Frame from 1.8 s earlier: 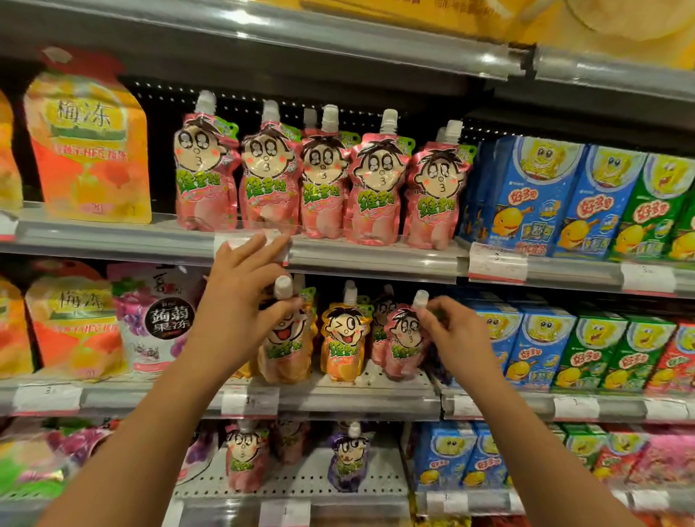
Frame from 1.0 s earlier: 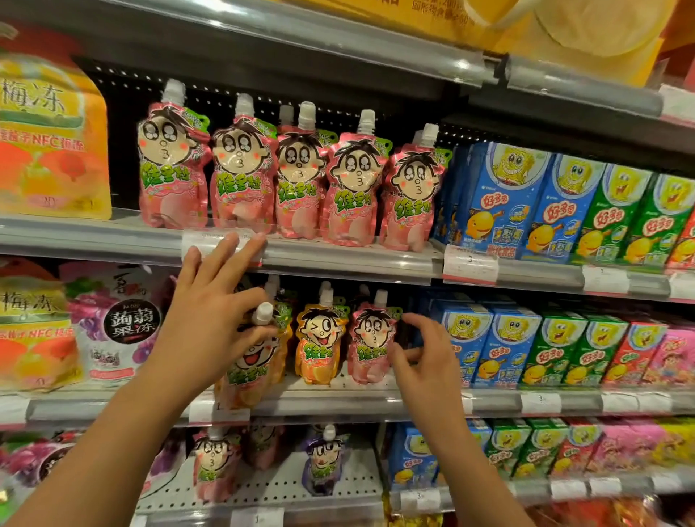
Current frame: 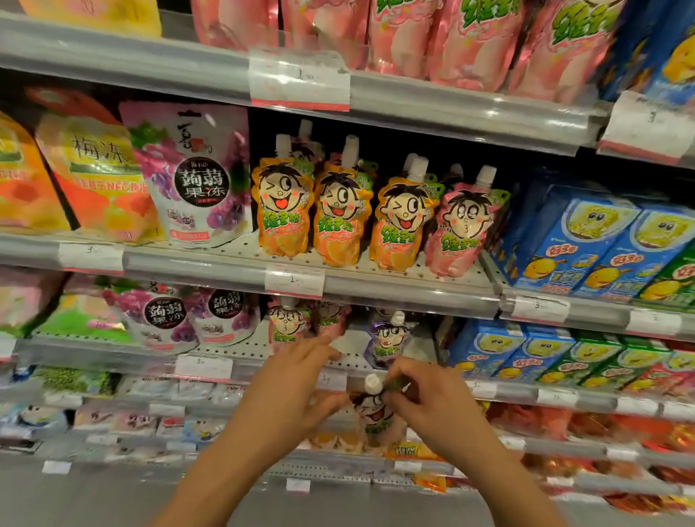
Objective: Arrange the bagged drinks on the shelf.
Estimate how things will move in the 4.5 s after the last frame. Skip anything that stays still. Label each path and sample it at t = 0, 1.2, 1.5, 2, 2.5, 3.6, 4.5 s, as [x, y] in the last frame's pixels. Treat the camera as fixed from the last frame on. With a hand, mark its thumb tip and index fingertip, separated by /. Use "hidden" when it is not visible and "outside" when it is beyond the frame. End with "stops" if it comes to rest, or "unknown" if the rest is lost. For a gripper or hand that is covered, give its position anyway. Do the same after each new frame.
orange drink pouch with tongue-out face: [377, 415] [331, 336] stops
pink drink pouch: [287, 326] [287, 326] [287, 326] [287, 326] [288, 329] [346, 393] [457, 410]
orange drink pouch with winking face: [400, 223] [400, 223] [400, 223] [400, 223] [400, 223] [400, 223] [408, 236]
left hand: [352, 394]/[345, 351] [276, 323]/[259, 263] [277, 325]/[259, 263] [269, 322]/[263, 277] [275, 327]/[274, 307] [349, 370]/[354, 365] [430, 208]/[423, 167]
right hand: [383, 391]/[387, 392] [349, 322]/[349, 324] [355, 331]/[356, 309] [371, 333]/[367, 296] [359, 347]/[362, 296] [359, 378]/[356, 372] [471, 395]/[480, 380]

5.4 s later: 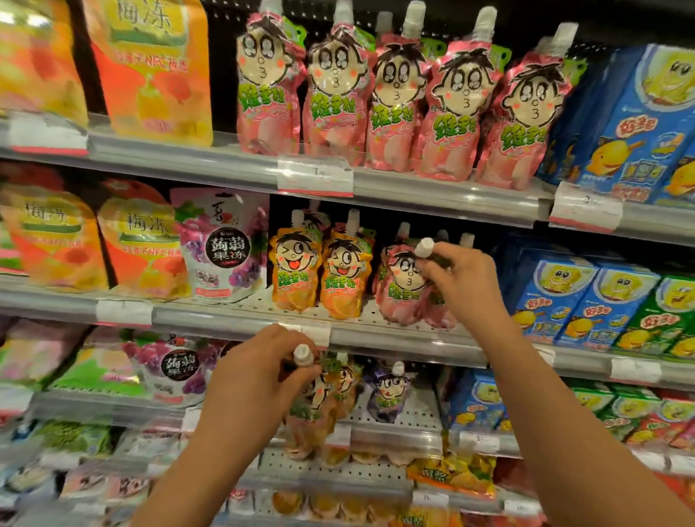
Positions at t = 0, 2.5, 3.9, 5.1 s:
orange drink pouch with winking face: [311, 411] [391, 487] [298, 422] [281, 367]
pink drink pouch: hidden hidden [234, 440] [200, 452]
left hand: [317, 368]/[314, 359] [311, 368]/[305, 370] [219, 425]/[218, 427] [200, 431]/[200, 438]
right hand: [419, 262]/[416, 255] [411, 469]/[409, 467] [313, 406]/[311, 409] [297, 352]/[301, 353]

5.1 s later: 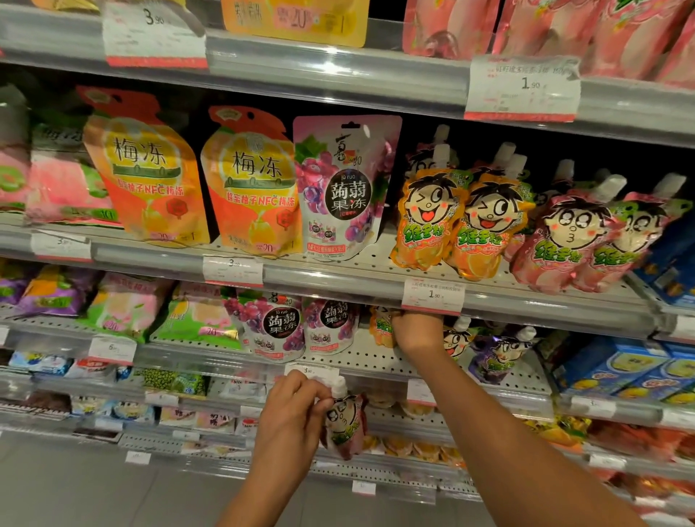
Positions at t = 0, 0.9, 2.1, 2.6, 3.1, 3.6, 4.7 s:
orange drink pouch with tongue-out face: [456, 341] [445, 351] [433, 332] stops
pink drink pouch: [344, 424] [357, 410] [347, 407] [384, 425] [403, 420] [409, 356] [473, 396]
pink drink pouch: hidden hidden [323, 427] [362, 431] [363, 431] [340, 435] [456, 361]
left hand: [328, 397]/[328, 404] [331, 385]/[335, 392] [325, 388]/[327, 394] [366, 399]/[368, 405] [352, 414]/[364, 388] [322, 416]/[333, 405] [481, 358]/[471, 345]
right hand: [402, 312]/[403, 312] [450, 339]/[473, 324] [423, 361]/[431, 340] [383, 413]/[382, 395] [411, 405]/[420, 409] [422, 352]/[423, 352] [472, 369]/[465, 363]

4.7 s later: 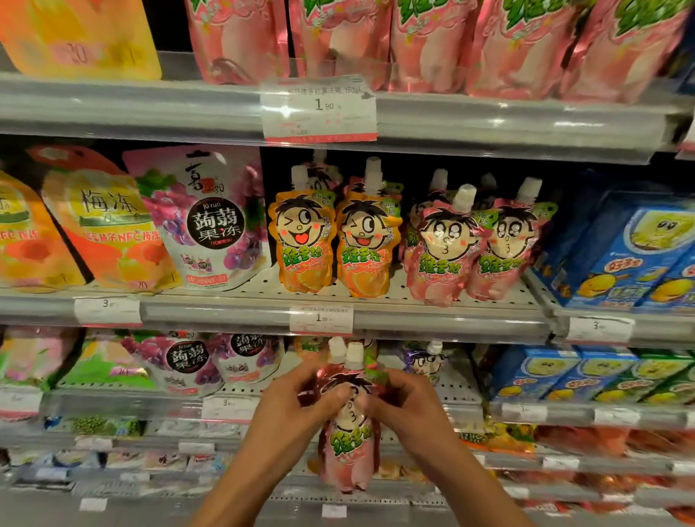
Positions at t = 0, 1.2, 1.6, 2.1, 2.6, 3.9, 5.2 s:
pink drink pouch: [350, 427] [236, 384] [237, 388] [237, 391] [232, 391] [237, 393] [244, 393]
pink drink pouch: [329, 391] [218, 377] [219, 378] [223, 384] [218, 383] [221, 388] [229, 385]
orange drink pouch with smiling face: [365, 242] [368, 252] [346, 260] [313, 388] [307, 371] stops
orange drink pouch with winking tongue-out face: [302, 239] [302, 239] [302, 239] [302, 239] [302, 239] [297, 252] [358, 369]
left hand: [353, 385]/[349, 371] [243, 350]/[246, 347] [243, 357]/[244, 361] [242, 364]/[241, 368] [238, 359]/[234, 365] [244, 364]/[235, 370] [251, 365]/[245, 368]
right hand: [352, 397]/[354, 388] [375, 235]/[389, 218] [372, 256]/[378, 246] [321, 370]/[328, 364] [312, 358]/[323, 348] [291, 224]/[308, 203] [362, 349]/[374, 349]

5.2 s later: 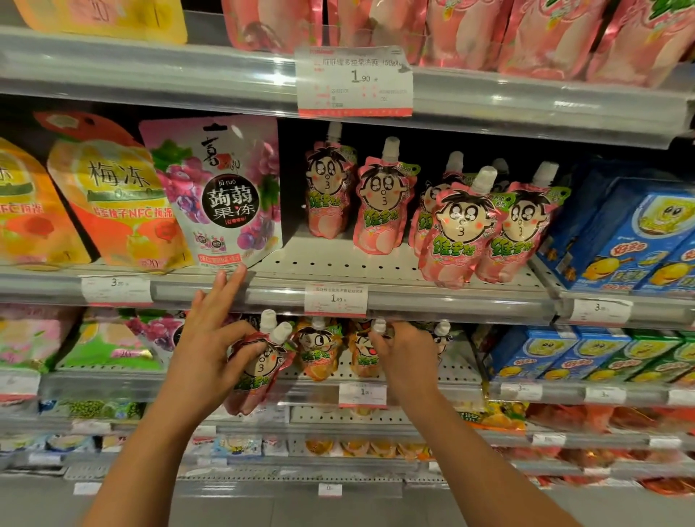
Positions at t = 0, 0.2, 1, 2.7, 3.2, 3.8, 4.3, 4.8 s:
pink drink pouch: [261, 372] [262, 371] [275, 373] [300, 398] [287, 402] [304, 391] [380, 366] [475, 337]
pink drink pouch: [245, 364] [246, 362] [258, 364] [271, 392] [259, 395] [275, 383] [354, 355] [370, 316]
pink drink pouch: [328, 188] [328, 188] [328, 188] hidden hidden [339, 179] stops
left hand: [267, 344]/[260, 348] [270, 341]/[260, 346] [288, 342]/[271, 350] [294, 354]/[295, 356] [280, 355]/[280, 363] [289, 344]/[291, 351] [378, 323]/[361, 334] [361, 267]/[365, 280]
right hand: [372, 330]/[382, 331] [371, 326]/[386, 333] [347, 375]/[347, 360] unknown

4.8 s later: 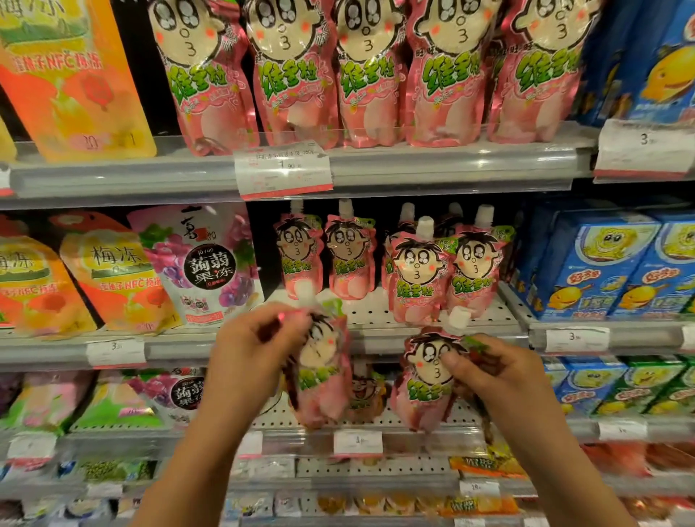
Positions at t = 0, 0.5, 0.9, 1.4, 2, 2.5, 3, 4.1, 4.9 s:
pink drink pouch: [428, 377] [422, 374] [418, 375] [394, 377] [379, 377] [379, 369] [359, 311] [354, 282] [351, 280]
pink drink pouch: [317, 364] [292, 274] [294, 277] [288, 282] stops
left hand: [309, 319]/[315, 330] [269, 244]/[275, 247] [275, 247]/[286, 246] [262, 276]/[254, 258] [283, 289]/[265, 270] [283, 293]/[265, 266] [288, 365]/[284, 332] [283, 387]/[290, 338] [285, 388]/[288, 338]
right hand: [446, 355]/[441, 353] [443, 355]/[441, 345] [433, 356]/[431, 346] [407, 353]/[405, 350] [386, 354]/[380, 350] [387, 342]/[383, 335] [367, 285]/[367, 285] [359, 255]/[361, 229] [348, 417]/[342, 359]

